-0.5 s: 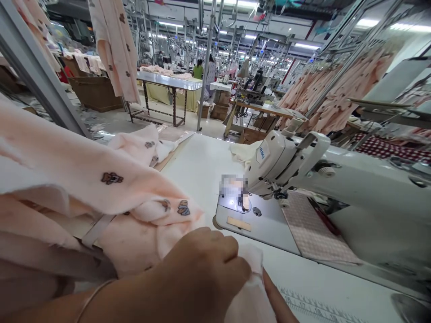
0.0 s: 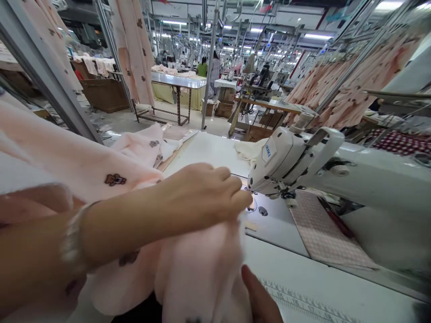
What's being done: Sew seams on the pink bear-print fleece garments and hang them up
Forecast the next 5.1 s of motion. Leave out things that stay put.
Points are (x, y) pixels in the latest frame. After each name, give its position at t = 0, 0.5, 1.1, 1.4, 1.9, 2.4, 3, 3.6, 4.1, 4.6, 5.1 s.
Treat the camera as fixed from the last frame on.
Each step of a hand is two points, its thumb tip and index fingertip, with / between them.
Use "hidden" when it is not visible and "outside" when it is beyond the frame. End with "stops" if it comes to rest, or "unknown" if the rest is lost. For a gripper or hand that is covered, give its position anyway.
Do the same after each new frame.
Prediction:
pink bear-print fleece garment: (155, 242) (163, 210) (164, 206) (170, 200) (176, 195) (183, 190) (180, 176) (184, 181) (183, 183) (183, 182) (184, 179)
left hand: (228, 199)/(225, 210) (230, 198)/(234, 199) (246, 258)/(248, 226) (248, 229)/(247, 206) (243, 222)/(243, 225) (243, 192)/(239, 197) (242, 173)/(244, 169) (240, 222)/(239, 224) (239, 229)/(234, 231) (240, 218)/(242, 215) (247, 216)/(246, 209)

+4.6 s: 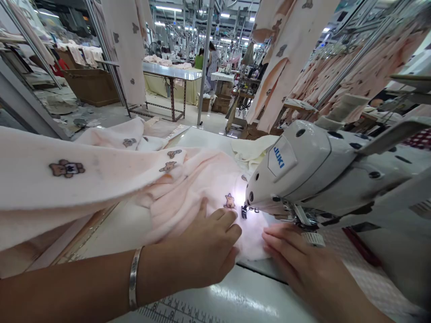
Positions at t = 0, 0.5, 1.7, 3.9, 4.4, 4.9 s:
pink bear-print fleece garment: (162, 193) (163, 189) (165, 187) (159, 202) (168, 186) (168, 187)
left hand: (235, 246)/(238, 240) (244, 243)/(243, 230) (235, 228)/(232, 237) (235, 209)/(237, 189) (240, 252)/(236, 246) (240, 255)/(236, 248)
right hand: (270, 249)/(260, 238) (257, 253)/(253, 256) (263, 238)/(257, 223) unknown

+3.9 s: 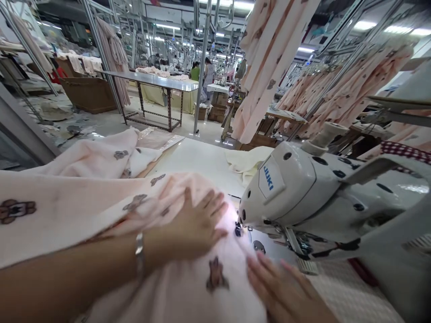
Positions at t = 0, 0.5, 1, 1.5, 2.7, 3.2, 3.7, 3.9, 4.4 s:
pink bear-print fleece garment: (148, 220) (158, 203) (158, 204) (158, 194) (163, 194) (162, 192) (163, 189) (163, 188) hidden
left hand: (227, 226)/(230, 204) (232, 276)/(228, 268) (232, 280)/(228, 270) (230, 235)/(226, 241) (235, 240)/(235, 249) (236, 243)/(232, 250) (238, 235)/(231, 241) (238, 231)/(230, 237) unknown

